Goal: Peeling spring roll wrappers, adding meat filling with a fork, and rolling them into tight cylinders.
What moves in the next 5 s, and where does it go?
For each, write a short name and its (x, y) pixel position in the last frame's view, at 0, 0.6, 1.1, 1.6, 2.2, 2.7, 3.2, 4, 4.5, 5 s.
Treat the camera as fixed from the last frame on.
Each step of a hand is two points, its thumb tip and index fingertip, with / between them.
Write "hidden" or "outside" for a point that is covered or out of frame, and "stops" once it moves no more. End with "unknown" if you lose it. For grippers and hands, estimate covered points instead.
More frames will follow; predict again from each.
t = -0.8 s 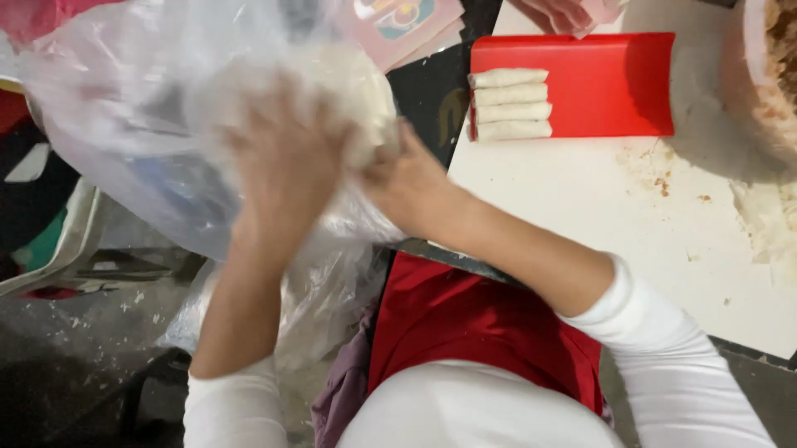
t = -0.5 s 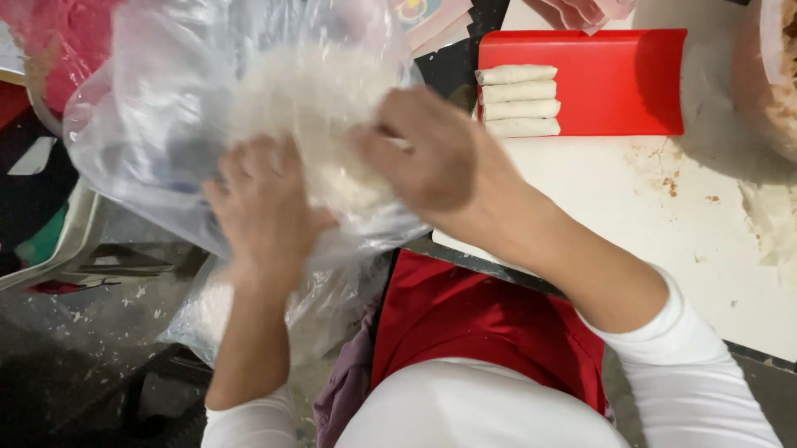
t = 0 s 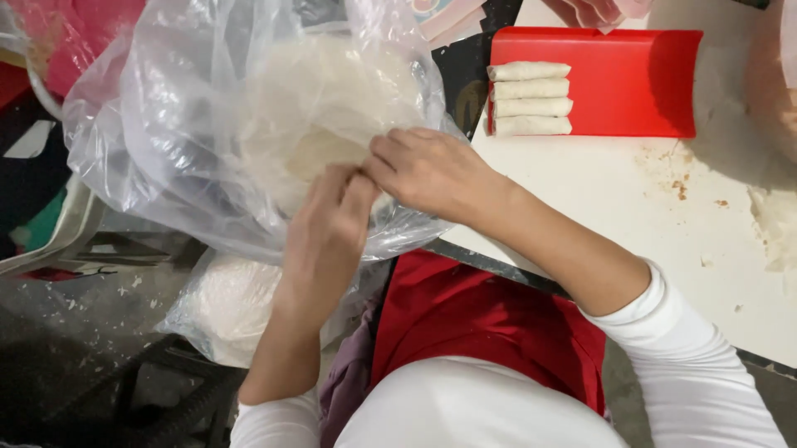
clear plastic bag of spring roll wrappers: (268, 124) (276, 142) (280, 142) (279, 134) (266, 78) (218, 60) (253, 51) stops
thin stack of round spring roll wrappers: hidden hidden hidden (310, 107) (621, 127) (647, 234) (656, 237) (646, 230) (641, 239) (640, 251)
red plastic tray with spring rolls: (594, 82) (594, 82) (594, 82) (594, 82) (594, 82) (594, 82) (619, 87) (607, 84) stops
left hand: (360, 214)/(324, 151) (343, 244)/(287, 161) (339, 223)/(328, 209) (375, 211)/(342, 185) (378, 170)/(367, 136) outside (545, 143)/(533, 138) (582, 283)/(566, 243) (582, 286)/(555, 239) (586, 270)/(579, 219)
right hand: (376, 173)/(381, 167) (363, 185)/(358, 173) (343, 187)/(344, 176) (348, 125)/(338, 112) (773, 23)/(774, 9) (582, 301)/(602, 279) (598, 276)/(598, 265) (588, 267)/(592, 253) (602, 272)/(595, 269) (617, 275)/(606, 250)

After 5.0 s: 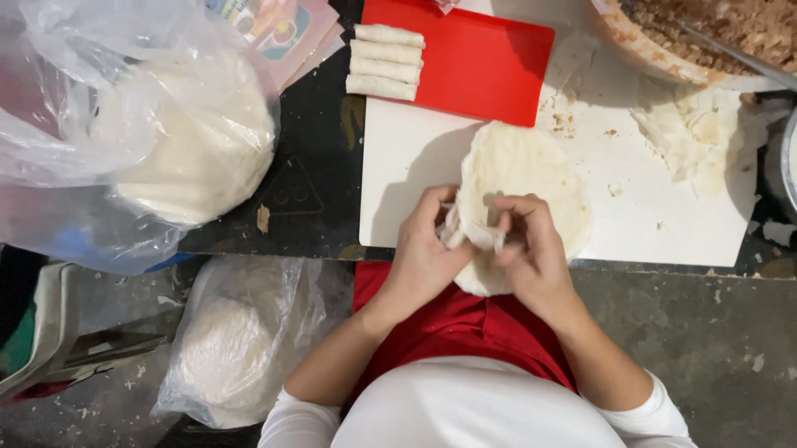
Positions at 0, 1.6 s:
thin stack of round spring roll wrappers: (521, 203) (482, 197)
left hand: (484, 236)/(466, 190) outside
right hand: (508, 232)/(499, 211) (526, 60)/(526, 22)

